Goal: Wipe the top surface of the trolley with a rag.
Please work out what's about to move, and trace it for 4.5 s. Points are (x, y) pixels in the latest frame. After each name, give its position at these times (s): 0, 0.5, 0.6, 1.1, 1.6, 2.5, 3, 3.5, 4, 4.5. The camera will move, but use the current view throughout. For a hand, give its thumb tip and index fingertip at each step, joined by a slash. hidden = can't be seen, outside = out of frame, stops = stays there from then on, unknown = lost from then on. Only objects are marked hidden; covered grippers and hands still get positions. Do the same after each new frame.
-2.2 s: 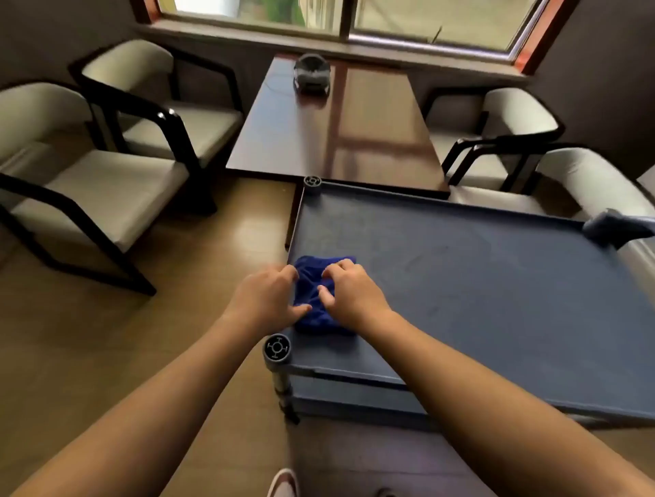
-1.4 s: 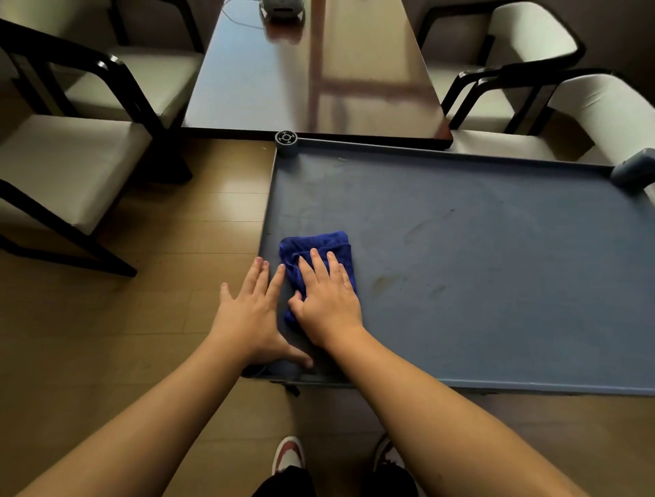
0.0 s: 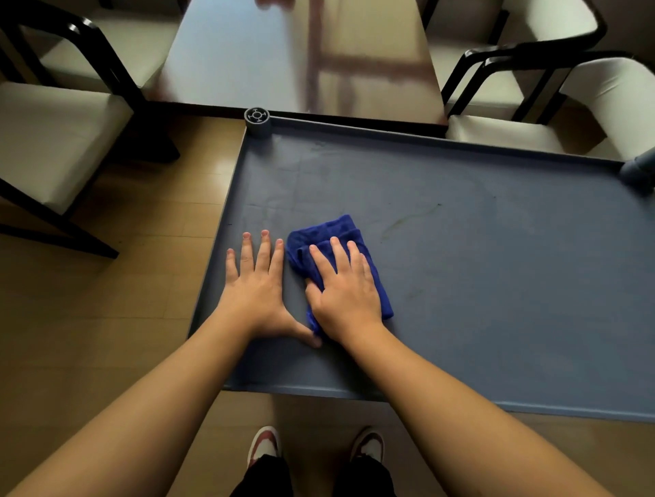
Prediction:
blue rag: (336, 270) (371, 274) (404, 281) (490, 290) (305, 227) (510, 254) (306, 179) (335, 185) (514, 211) (239, 222)
left hand: (324, 337)/(277, 235) (328, 338)/(281, 235) (327, 337)/(282, 235) (329, 334)/(279, 234) (324, 306)/(258, 215) (334, 302)/(272, 214) (353, 316)/(308, 230) (355, 313)/(309, 223) (361, 311)/(313, 221) (335, 312)/(302, 254)
right hand: (307, 281)/(315, 244) (393, 300)/(381, 268) (422, 308)/(409, 278) (490, 291)/(490, 262) (278, 238)/(282, 222) (511, 258)/(518, 245) (299, 176)/(298, 156) (347, 196)/(346, 183) (511, 211)/(519, 203) (233, 224)/(237, 213)

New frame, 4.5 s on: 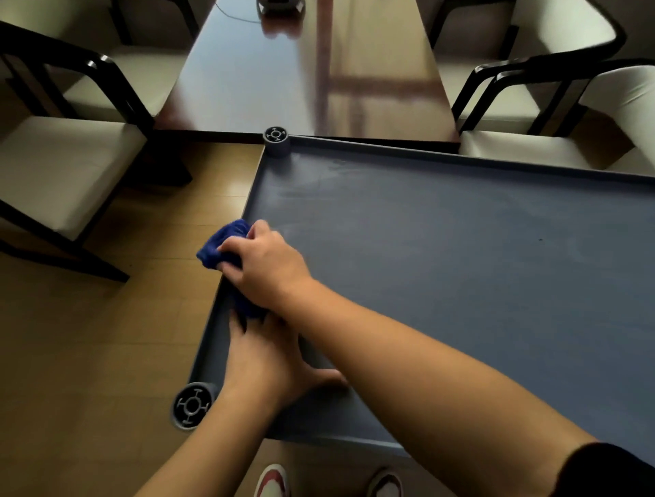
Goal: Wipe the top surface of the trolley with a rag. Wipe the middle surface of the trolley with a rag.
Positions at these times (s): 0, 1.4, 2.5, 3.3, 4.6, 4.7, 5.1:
blue rag: (231, 256) (332, 247) (335, 309) (559, 393) (308, 348) (302, 344) (374, 349)
left hand: (336, 359)/(301, 288) (354, 348)/(295, 240) (326, 410)/(292, 270) (330, 410)/(299, 295) (329, 385)/(285, 330) (325, 381)/(285, 332) (332, 400)/(289, 334)
right hand: (224, 259)/(229, 246) (331, 256)/(329, 239) (330, 319)/(331, 296) (563, 371)/(574, 355) (306, 350)/(306, 336) (298, 352)/(297, 337) (373, 352)/(373, 338)

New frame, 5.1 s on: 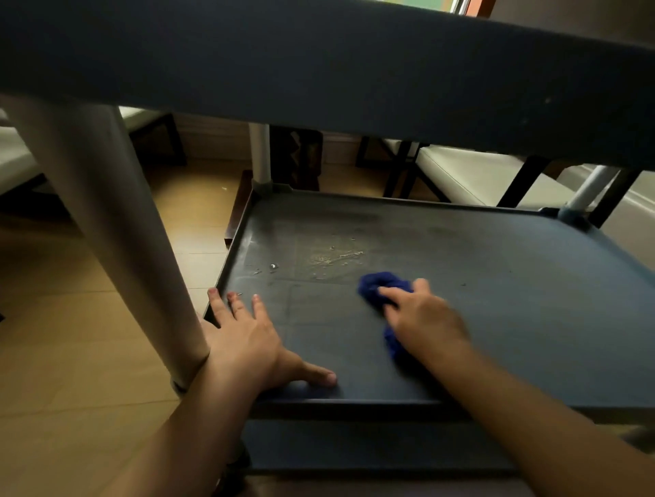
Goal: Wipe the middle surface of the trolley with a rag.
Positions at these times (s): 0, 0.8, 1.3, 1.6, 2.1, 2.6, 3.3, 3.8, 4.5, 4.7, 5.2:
blue rag: (389, 302) (246, 266) (399, 256) (478, 274) (299, 227) (323, 222) (373, 210) (332, 231) (362, 245) (268, 273) (530, 296)
left hand: (337, 372)/(251, 289) (343, 383)/(287, 293) (347, 389)/(282, 289) (351, 359)/(284, 280) (360, 325)/(300, 262) (365, 323)/(307, 257) (369, 322)/(311, 257) (368, 324)/(309, 257) (355, 347)/(277, 267) (351, 355)/(262, 282) (349, 360)/(275, 279)
right hand: (389, 303)/(383, 288) (243, 261)/(242, 251) (421, 254)/(420, 252) (475, 258)/(472, 253) (292, 230)/(291, 225) (317, 229)/(311, 219) (365, 195)/(359, 190) (333, 234)/(330, 226) (350, 230)/(344, 221) (270, 268)/(263, 260) (521, 288)/(519, 280)

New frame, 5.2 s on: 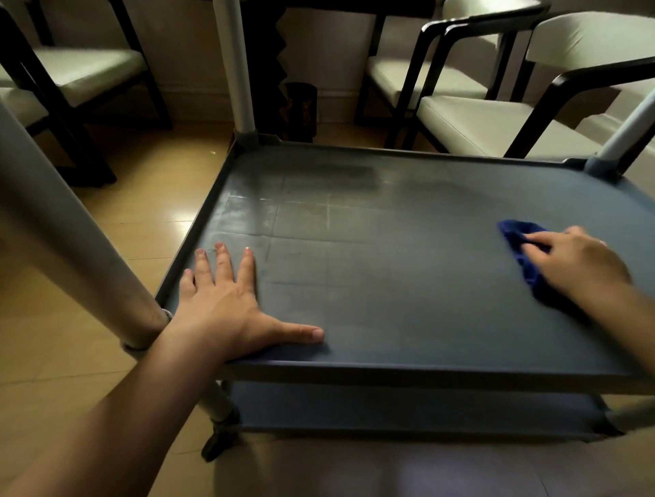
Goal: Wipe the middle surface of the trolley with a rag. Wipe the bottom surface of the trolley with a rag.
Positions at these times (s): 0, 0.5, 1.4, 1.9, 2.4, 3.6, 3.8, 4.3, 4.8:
blue rag: (531, 254) (369, 243) (580, 303) (404, 461) (291, 362) (298, 325) (272, 322) (439, 327) (304, 300)
left hand: (316, 327)/(242, 241) (346, 333)/(303, 236) (350, 343)/(309, 249) (303, 476)/(297, 417) (315, 416)/(274, 346) (317, 391)/(273, 325) (316, 389)/(267, 326) (314, 391)/(268, 326) (314, 390)/(277, 322)
right hand: (521, 245)/(521, 237) (353, 226)/(346, 211) (586, 278)/(587, 257) (401, 467)/(393, 430) (293, 356)/(291, 341) (296, 316)/(293, 304) (271, 322)/(268, 312) (439, 322)/(444, 313) (302, 293)/(298, 282)

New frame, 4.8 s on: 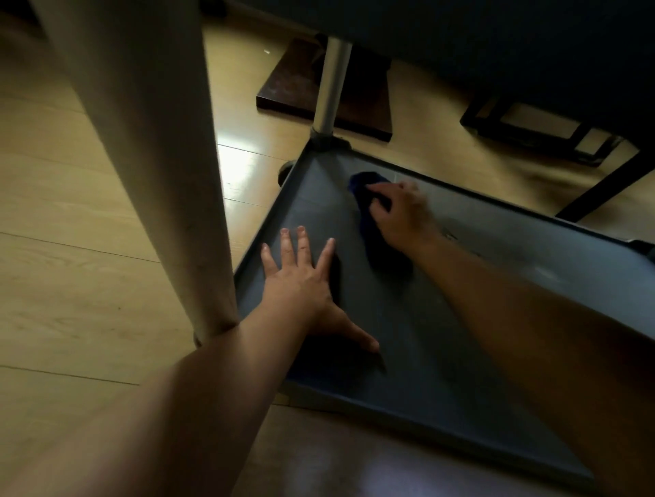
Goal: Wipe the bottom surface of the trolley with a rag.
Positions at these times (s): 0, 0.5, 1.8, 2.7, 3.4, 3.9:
blue rag: (372, 213) (527, 277) (587, 380) (458, 307) (517, 334) outside
left hand: (375, 341)/(328, 231) (369, 343)/(333, 237) (360, 385)/(335, 257) (362, 382)/(333, 255) (406, 350)/(388, 257) outside/(401, 450)
right hand: (374, 200)/(370, 186) (537, 266)/(536, 260) (594, 370)/(595, 360) (477, 305)/(475, 297) (524, 303)/(536, 296) unknown

